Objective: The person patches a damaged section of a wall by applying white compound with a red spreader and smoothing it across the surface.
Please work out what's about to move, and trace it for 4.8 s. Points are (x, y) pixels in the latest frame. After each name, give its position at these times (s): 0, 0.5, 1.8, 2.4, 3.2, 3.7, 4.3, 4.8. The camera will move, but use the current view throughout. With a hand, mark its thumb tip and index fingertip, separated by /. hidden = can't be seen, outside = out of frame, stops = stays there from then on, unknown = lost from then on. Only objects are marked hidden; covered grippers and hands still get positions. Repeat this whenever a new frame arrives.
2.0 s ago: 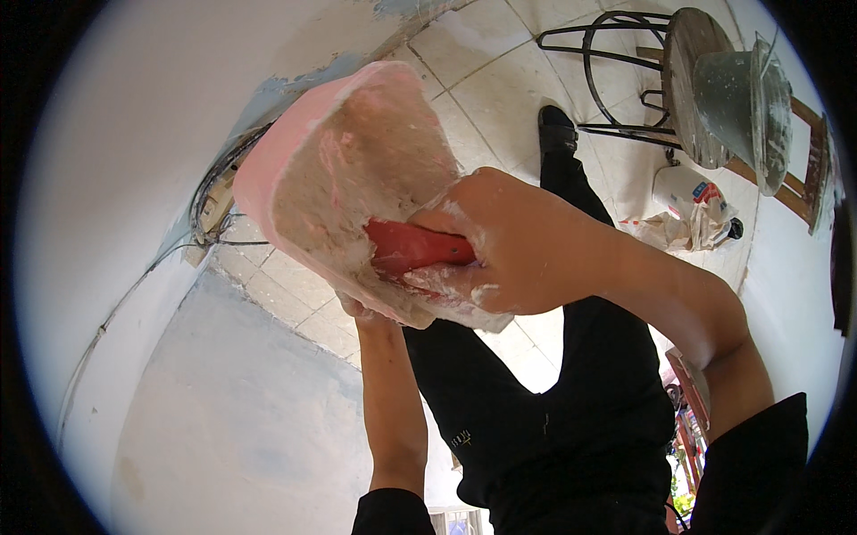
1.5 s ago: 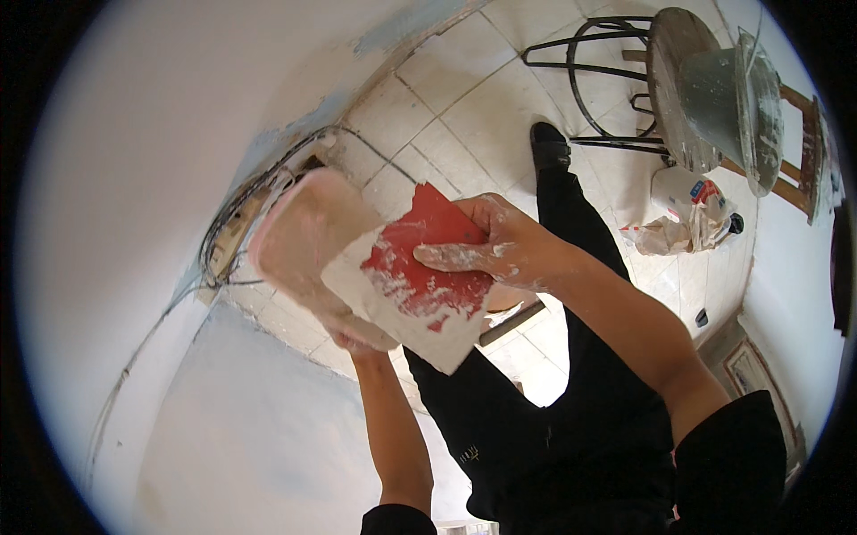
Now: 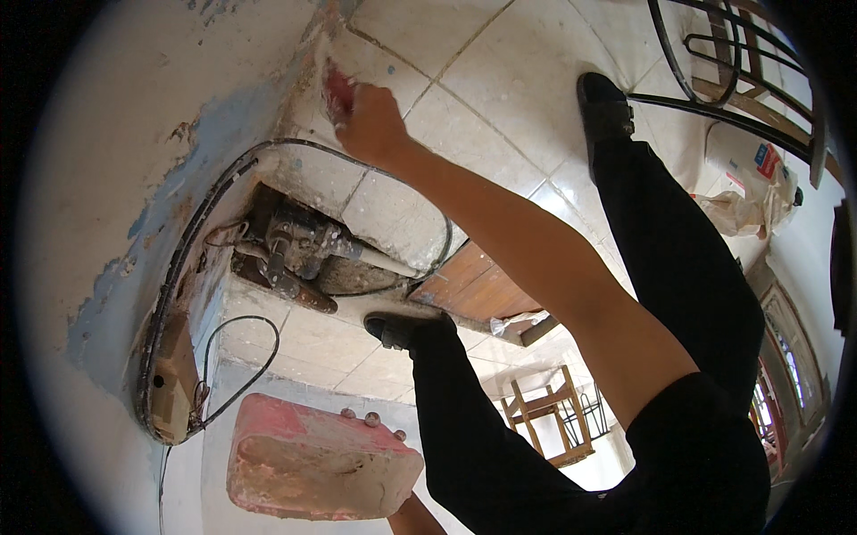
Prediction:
pink plastic tub of compound: (321, 461) (324, 455) (336, 462) (337, 468) (335, 465) (324, 491) (328, 504) (331, 513)
red plastic spreader: (336, 91) (380, 28) (319, 31) (378, 44) (322, 48) (246, 106) (303, 37) (184, 109)
left hand: (316, 464)/(320, 407) (321, 465)/(324, 410) (334, 469)/(335, 416) (339, 473)/(338, 426) (336, 473)/(337, 425) (324, 500)/(325, 449) unknown
right hand: (337, 122)/(345, 113) (396, 34)/(385, 33) (292, 75)/(317, 65) (370, 59)/(377, 58) (307, 72)/(306, 73) (253, 167)/(253, 160) (285, 78)/(280, 67) (195, 205)/(190, 165)

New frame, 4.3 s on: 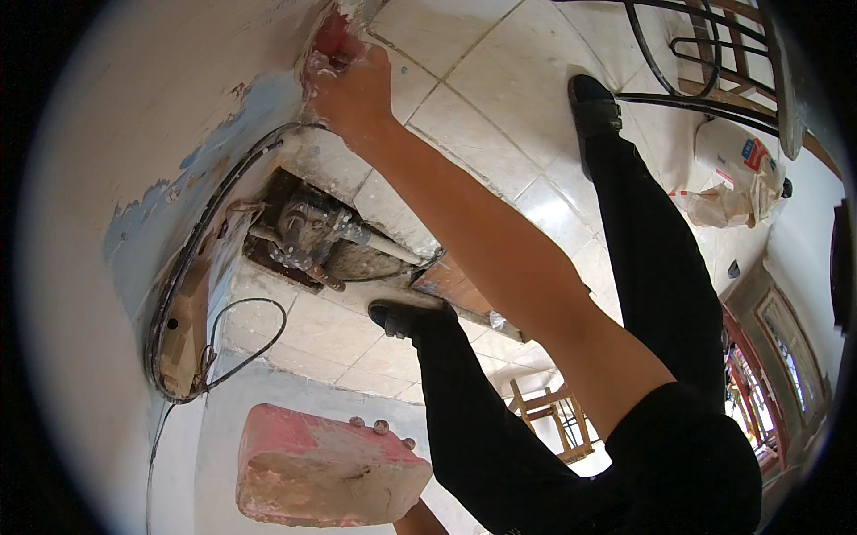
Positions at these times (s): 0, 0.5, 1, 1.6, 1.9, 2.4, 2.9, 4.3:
pink plastic tub of compound: (328, 469) (330, 481) (343, 494) (336, 499) (330, 367) (363, 310) (367, 320) (330, 441)
red plastic spreader: (333, 36) (240, 77) (309, 64) (377, 260) hidden outside (529, 533) (142, 167)
right hand: (317, 67)/(313, 59) (239, 156)/(238, 124) (304, 117)/(301, 82) (416, 319)/(385, 257) unknown

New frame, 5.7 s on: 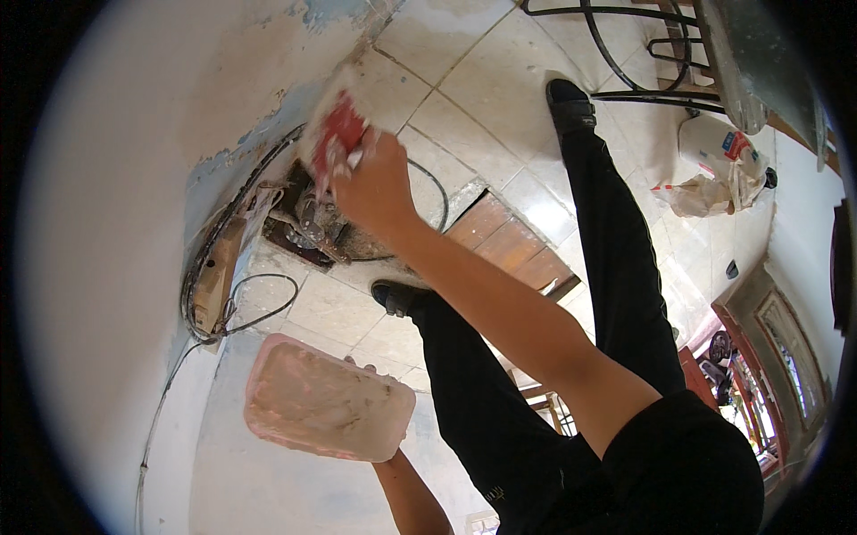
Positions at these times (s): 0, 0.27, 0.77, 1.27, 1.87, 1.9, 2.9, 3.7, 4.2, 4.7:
pink plastic tub of compound: (328, 400) (336, 396) (327, 400) (327, 408) (324, 261) (327, 259) (341, 264) (339, 250) (351, 275) (339, 340)
red plastic spreader: (335, 134) (281, 85) (342, 73) (240, 227) (438, 354) (422, 350) (400, 306) (466, 335) (417, 223) (311, 93)
left hand: (315, 416)/(324, 368) (318, 415)/(329, 366) (315, 416)/(326, 367) (322, 430)/(329, 372) (331, 341)/(340, 270) (331, 338)/(339, 266) (332, 363)/(325, 279) (334, 349)/(318, 270) (353, 307)/(359, 262) (332, 374)/(339, 337)
right hand: (335, 157)/(342, 144) (267, 146)/(281, 118) (329, 106)/(328, 97) (250, 237)/(236, 210) (499, 389)/(490, 329) (496, 385)/(486, 331) (463, 318)/(446, 294) (468, 339)/(449, 310) (423, 179)/(413, 174) (295, 126)/(310, 117)

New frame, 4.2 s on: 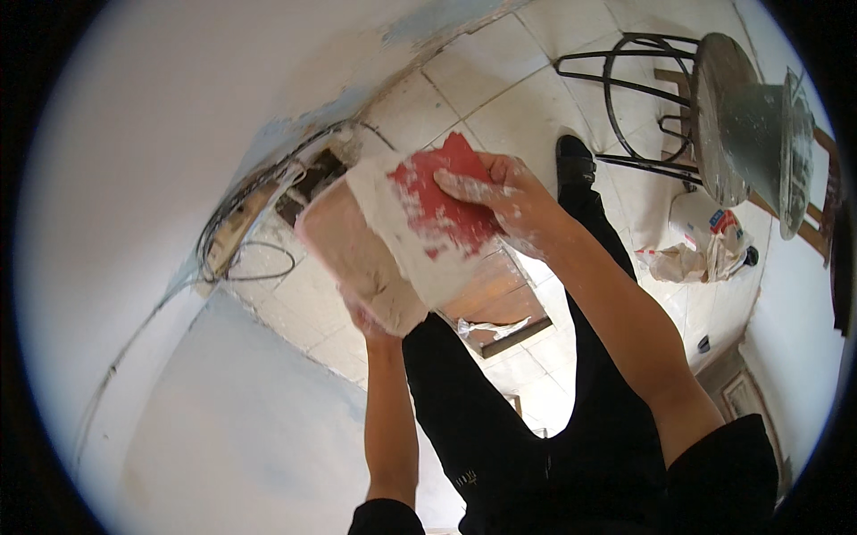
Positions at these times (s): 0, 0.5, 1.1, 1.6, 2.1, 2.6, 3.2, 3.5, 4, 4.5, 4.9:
pink plastic tub of compound: (355, 254) (324, 314) (304, 331) (302, 344) (297, 346) (297, 358) (306, 350) (294, 359) (301, 359) (297, 366) (298, 367)
red plastic spreader: (428, 211) (366, 98) (366, 138) (351, 98) (330, 148) (290, 108) (369, 86) (284, 144) (325, 102) (345, 154) (338, 114)
left hand: (350, 279)/(363, 247) (310, 343)/(325, 312) (297, 341)/(316, 310) (295, 355)/(316, 323) (289, 359)/(307, 323) (295, 366)/(312, 336) (304, 361)/(319, 326) (290, 372)/(308, 333) (300, 372)/(316, 334) (294, 380)/(311, 338) (292, 396)/(310, 343)
right hand: (441, 180)/(433, 178) (347, 119)/(360, 116) (364, 154)/(359, 143) (340, 118)/(336, 113) (319, 172)/(326, 138) (274, 162)/(295, 111) (359, 112)/(360, 81) (296, 174)/(290, 135) (314, 146)/(332, 108) (339, 179)/(342, 145) (331, 134)/(332, 99)

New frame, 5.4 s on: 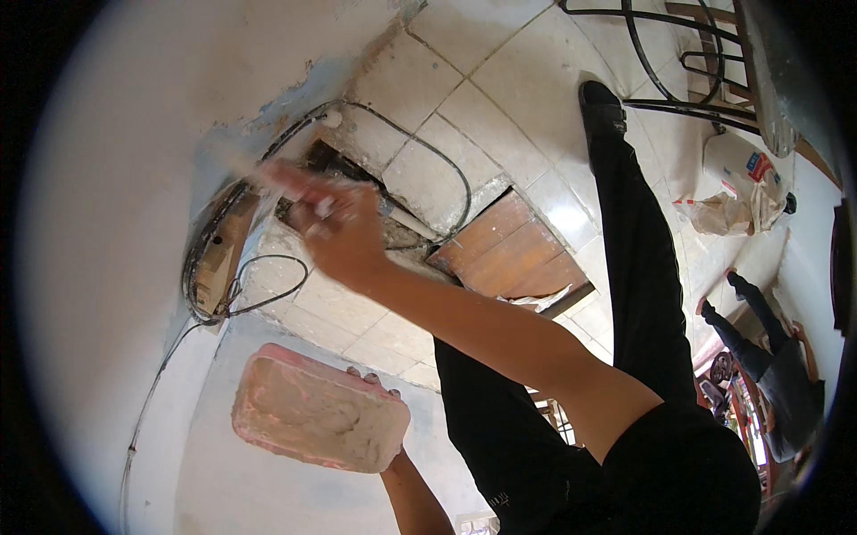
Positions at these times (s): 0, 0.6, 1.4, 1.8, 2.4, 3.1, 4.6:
pink plastic tub of compound: (320, 409) (321, 406) (317, 412) (323, 418) (328, 423) (329, 435) hidden
red plastic spreader: (274, 177) (273, 142) (242, 162) (277, 57) (360, 55) (260, 179) (255, 162)
left hand: (322, 428)/(329, 375) (320, 433)/(333, 373) (317, 445)/(330, 375) (323, 443)/(332, 380) (332, 441)/(338, 387) (331, 458)/(336, 397) unknown
right hand: (291, 209)/(260, 175) (301, 178)/(291, 125) (274, 196)/(248, 149) (286, 117)/(296, 45) (346, 99)/(349, 48) (276, 194)/(251, 147) (283, 176)/(257, 138)

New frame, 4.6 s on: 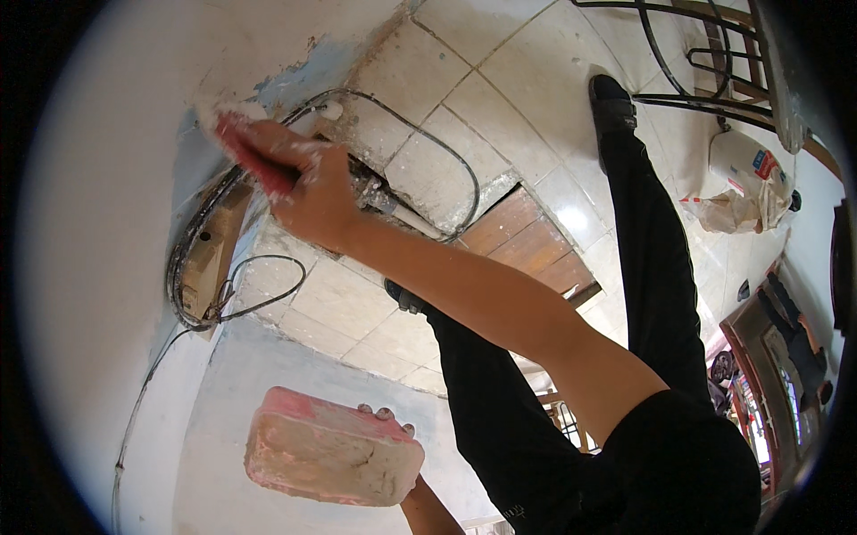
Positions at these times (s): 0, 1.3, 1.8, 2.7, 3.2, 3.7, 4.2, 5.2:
pink plastic tub of compound: hidden (343, 457) (339, 462) (362, 329) (381, 206) (405, 197) (421, 215) (359, 300)
red plastic spreader: (248, 150) (233, 75) (394, 38) (592, 288) (522, 323) (553, 331) (556, 307) (481, 85)
right hand: (278, 166)/(250, 123) (231, 122)/(252, 43) (370, 85)/(379, 23) (615, 302)/(617, 252) (611, 353)/(617, 274) (566, 341)/(543, 300) (553, 291)/(535, 262) (477, 83)/(472, 80)

